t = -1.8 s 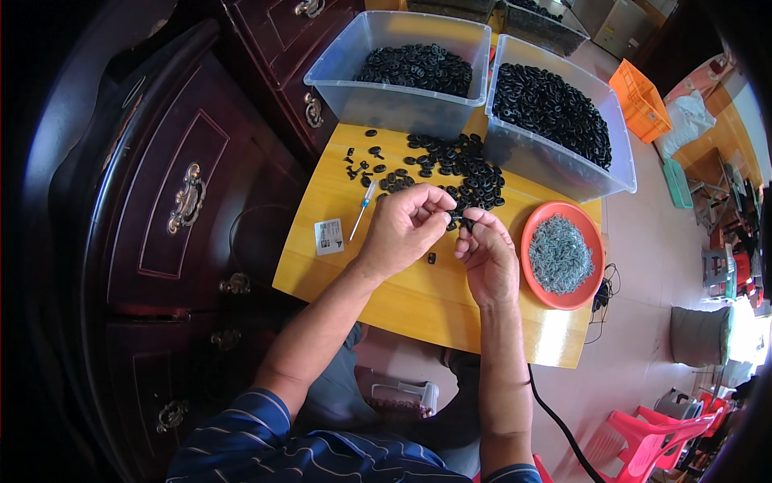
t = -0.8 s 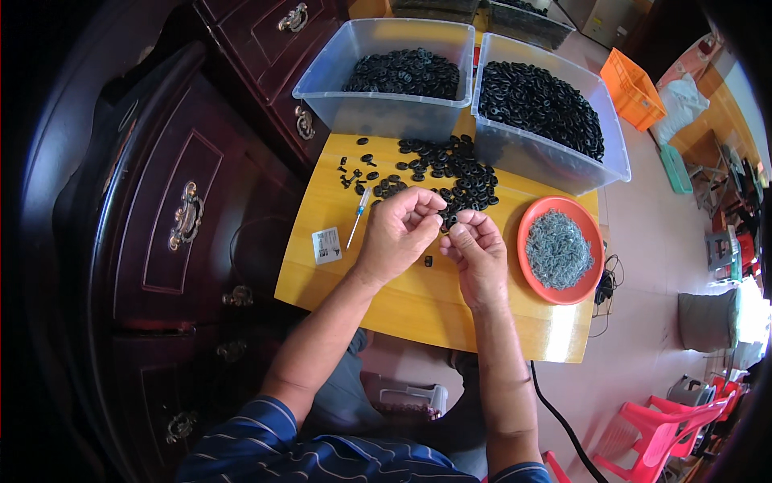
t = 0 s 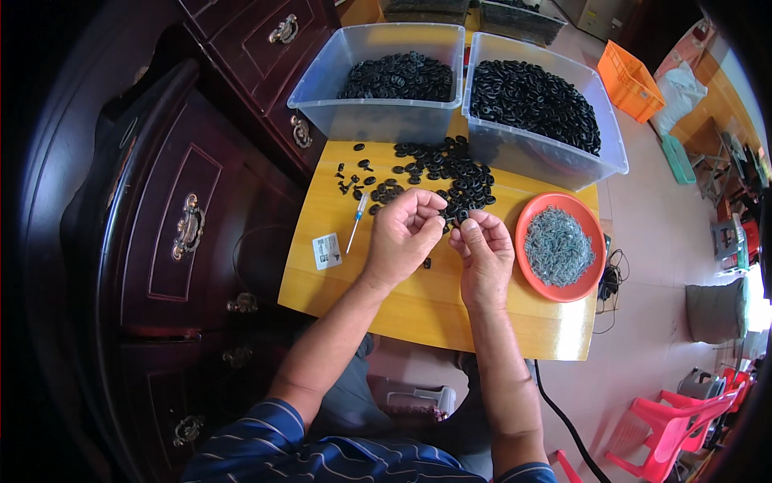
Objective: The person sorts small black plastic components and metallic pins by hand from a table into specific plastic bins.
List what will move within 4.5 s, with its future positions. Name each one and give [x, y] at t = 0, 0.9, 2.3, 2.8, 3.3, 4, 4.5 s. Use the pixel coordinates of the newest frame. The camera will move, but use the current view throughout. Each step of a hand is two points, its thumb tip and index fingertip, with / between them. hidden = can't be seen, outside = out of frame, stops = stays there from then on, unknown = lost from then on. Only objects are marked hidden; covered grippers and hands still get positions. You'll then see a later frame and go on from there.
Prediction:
black oval plastic component: [457, 220] [458, 218] [447, 227] stops
left hand: [440, 220]/[442, 207] [447, 222]/[449, 207] [446, 240]/[454, 217] [448, 241]/[450, 220] [452, 244]/[459, 214] [448, 250]/[451, 232] [452, 246]/[458, 226]
right hand: [469, 221]/[472, 215] [466, 223]/[468, 215] [459, 228]/[457, 221] [460, 228]/[462, 228] [462, 226]/[465, 228] [455, 233]/[461, 236] [458, 231]/[465, 234]

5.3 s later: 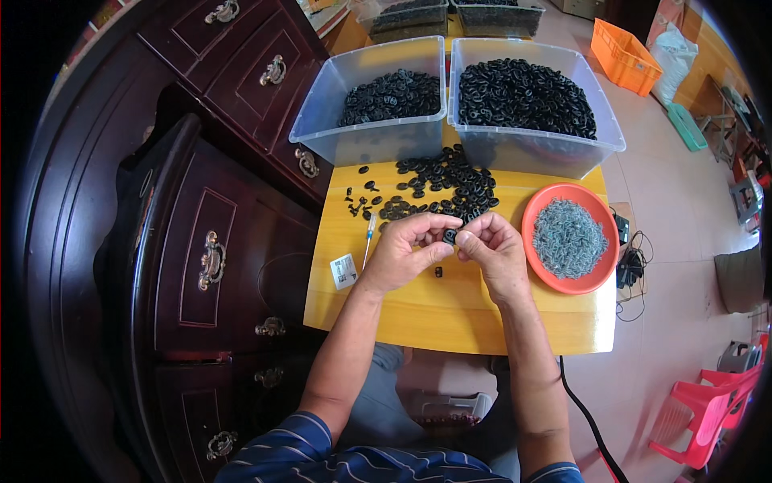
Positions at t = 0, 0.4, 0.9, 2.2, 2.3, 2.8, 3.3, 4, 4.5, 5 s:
pinch of small metal pins: hidden hidden hidden hidden hidden hidden hidden hidden [594, 230] [576, 219]
left hand: [450, 250]/[457, 226] [451, 248]/[456, 234] [425, 243]/[431, 239] [438, 239]/[433, 238] [435, 237]/[431, 235] [433, 242]/[428, 241] [436, 240]/[434, 236] [441, 236]/[442, 229] [447, 239]/[448, 231] [450, 244]/[454, 236]
right hand: [461, 233]/[468, 235] [457, 238]/[465, 237] [469, 243]/[474, 241] [570, 248]/[578, 235] [568, 247]/[575, 235] [572, 245]/[579, 240] [578, 241]/[584, 240] [582, 237]/[588, 239] [588, 228]/[592, 236] [574, 218]/[575, 221]

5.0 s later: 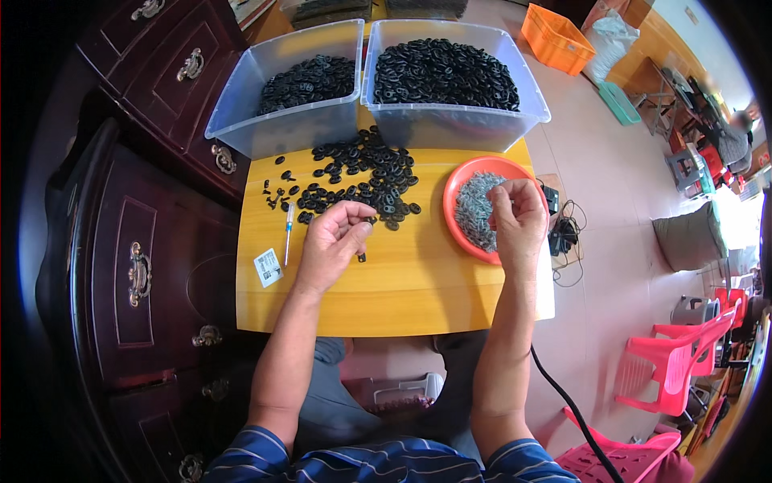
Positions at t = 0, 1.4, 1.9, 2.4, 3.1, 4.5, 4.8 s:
pinch of small metal pins: [501, 190] [371, 219] [370, 217] [367, 218] [370, 220] stops
left hand: [370, 226]/[373, 218] [365, 226]/[365, 220] [364, 222]/[362, 217] [359, 221]/[357, 219] [363, 223]/[363, 224] [367, 225]/[365, 229] [370, 227]/[369, 229]
right hand: [498, 190]/[500, 192] [381, 213]/[375, 215] [383, 208]/[378, 213] [376, 216]/[372, 217] [378, 220]/[380, 218] stops

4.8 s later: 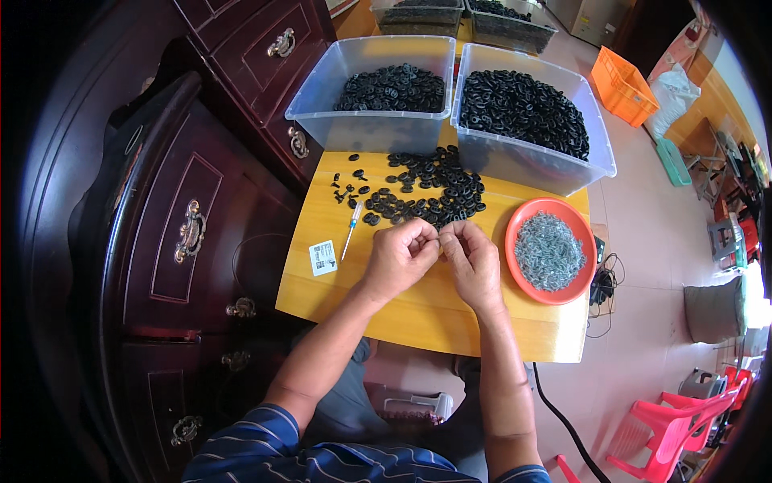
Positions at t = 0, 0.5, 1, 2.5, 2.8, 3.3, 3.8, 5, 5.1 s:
left hand: [435, 242]/[434, 244] [437, 241]/[438, 241] [432, 248]/[431, 244] [427, 244]/[424, 245] [430, 242]/[427, 243] [433, 241]/[430, 242] [432, 240]/[423, 239] [421, 232]/[423, 221] [422, 232]/[423, 221]
right hand: [445, 237]/[446, 238] [449, 240]/[449, 244] [444, 244]/[446, 251] [540, 225]/[541, 231] [558, 242]/[562, 245] [450, 237]/[446, 240] [447, 232]/[442, 236] [439, 235]/[435, 239] [438, 235]/[434, 239]

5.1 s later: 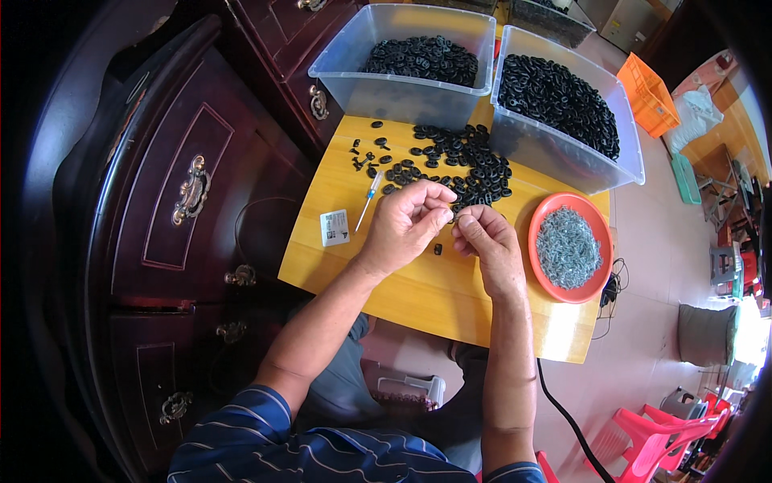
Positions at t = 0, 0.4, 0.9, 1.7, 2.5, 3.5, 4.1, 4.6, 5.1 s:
black oval plastic component: hidden hidden hidden [478, 226] [480, 215] [467, 216] [474, 212] [466, 213] [466, 218]
pinch of small metal pins: [455, 215] [454, 214] [454, 209] [424, 188] [442, 206] [452, 211] [447, 205] [442, 204] [448, 208]
left hand: [448, 212]/[450, 200] [447, 216]/[452, 201] [446, 207]/[449, 191] [419, 189]/[424, 178] [437, 208]/[443, 196] [446, 209]/[449, 196] [442, 205]/[445, 193] [439, 204]/[440, 192] [445, 209]/[446, 194]
right hand: [464, 216]/[458, 220] [460, 219]/[457, 224] [473, 209]/[468, 200] [478, 232]/[486, 222] [479, 219]/[476, 208] [474, 215]/[471, 206] [482, 209]/[480, 209] [467, 211]/[466, 217] [470, 213]/[472, 217]

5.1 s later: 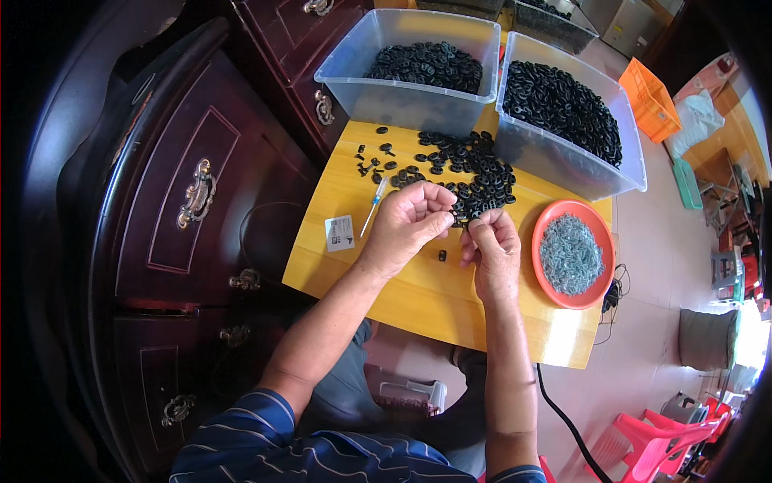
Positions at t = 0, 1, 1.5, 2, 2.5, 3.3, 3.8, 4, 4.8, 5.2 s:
right hand: [474, 220]/[477, 224] [470, 222]/[468, 212] [476, 220]/[472, 210] [476, 219]/[471, 210] [473, 218]/[474, 212] [478, 217]/[479, 211] [478, 221]/[481, 208] [483, 220]/[487, 208] [478, 222]/[480, 211] [478, 224]/[477, 213]

